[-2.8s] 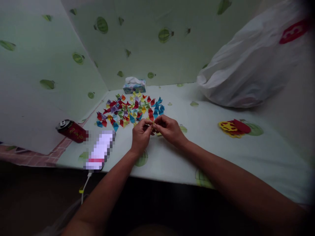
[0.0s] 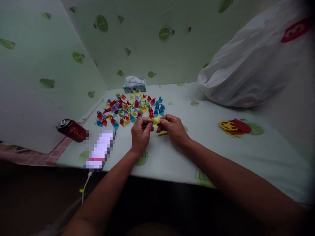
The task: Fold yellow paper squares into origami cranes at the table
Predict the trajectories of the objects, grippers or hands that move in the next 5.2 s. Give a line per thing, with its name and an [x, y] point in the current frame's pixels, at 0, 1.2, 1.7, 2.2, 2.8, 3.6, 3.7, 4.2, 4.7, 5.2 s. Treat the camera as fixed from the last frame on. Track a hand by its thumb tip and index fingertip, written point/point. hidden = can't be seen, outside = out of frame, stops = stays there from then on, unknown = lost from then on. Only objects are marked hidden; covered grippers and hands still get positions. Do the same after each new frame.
yellow origami paper: [156, 121] [155, 121] [154, 121] [152, 120] [151, 121] [154, 123] [154, 125] [155, 128] [152, 126] [152, 123]
left hand: [152, 123]/[151, 123] [151, 124]/[151, 124] [152, 124]/[152, 124] [148, 120]/[147, 121] [149, 120]/[145, 119] [152, 122]/[150, 122] [153, 122]/[151, 122] [156, 124]/[153, 125] [152, 120]/[149, 123] [151, 121]/[147, 124]
right hand: [158, 120]/[160, 122] [158, 121]/[161, 122] [160, 123]/[156, 121] [154, 126]/[151, 125] [156, 124]/[158, 129] [156, 120]/[158, 122] [154, 122]/[156, 123] [154, 125]/[158, 126] [154, 125]/[157, 124] [154, 126]/[159, 129]

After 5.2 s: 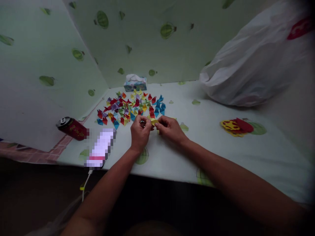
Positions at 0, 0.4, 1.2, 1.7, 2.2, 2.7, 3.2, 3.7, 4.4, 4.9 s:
yellow origami paper: [153, 121] [157, 123] [156, 126] [156, 127] [155, 123] [155, 127] [155, 127] [154, 127] [156, 124] [154, 127]
left hand: [152, 120]/[148, 122] [155, 123]/[150, 124] [156, 120]/[155, 123] [157, 122]/[156, 124] [153, 120]/[151, 124] stops
right hand: [154, 124]/[160, 128] [161, 121]/[164, 123] [160, 121]/[160, 122] [158, 121]/[158, 122] [157, 120]/[157, 121] [156, 123]/[160, 125] [156, 124]/[160, 126] [155, 123]/[158, 126] [158, 124]/[162, 127] [154, 123]/[158, 124]

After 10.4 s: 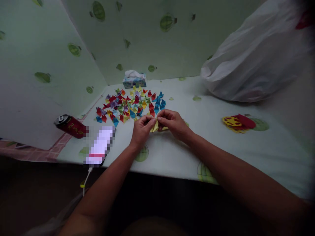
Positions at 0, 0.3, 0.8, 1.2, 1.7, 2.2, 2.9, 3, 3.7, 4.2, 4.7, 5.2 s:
yellow origami paper: [155, 126] [156, 126] [157, 126] [158, 126] [157, 126] [156, 126] [154, 126] [154, 126] [155, 126] [156, 127] [157, 127] [158, 117]
left hand: [157, 119]/[155, 122] [157, 120]/[155, 122] [158, 121]/[156, 124] [160, 122]/[157, 124] [159, 121]/[156, 124] [157, 118]/[156, 122] [155, 117]/[153, 121] [155, 117]/[153, 122] [156, 118]/[154, 121] [159, 120]/[156, 123] [161, 122]/[157, 124] [164, 122]/[153, 117]
right hand: [156, 119]/[159, 120] [156, 120]/[159, 121] [156, 117]/[160, 121] [157, 117]/[160, 121] [156, 120]/[160, 121] [156, 120]/[160, 122] [155, 119]/[157, 123] [155, 119]/[158, 123] [154, 120]/[159, 123] [155, 119]/[161, 123] [156, 119]/[160, 123] [162, 112]/[166, 116]

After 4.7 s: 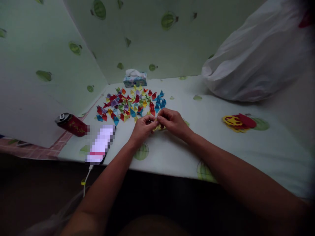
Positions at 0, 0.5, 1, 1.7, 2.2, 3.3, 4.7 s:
yellow origami paper: [157, 125] [159, 116] [154, 116] [153, 117] [153, 118] [156, 121] [155, 122]
left hand: [162, 121]/[157, 123] [164, 121]/[153, 116] [156, 117]/[152, 115] [153, 114]/[153, 115] [153, 115]/[152, 117] [155, 115]/[155, 117] [156, 116]/[155, 119]
right hand: [157, 118]/[160, 122] [162, 111]/[166, 115] [154, 119]/[161, 118] [156, 120]/[156, 118] [155, 121]/[154, 120] [156, 117]/[160, 121] [155, 117]/[158, 121]

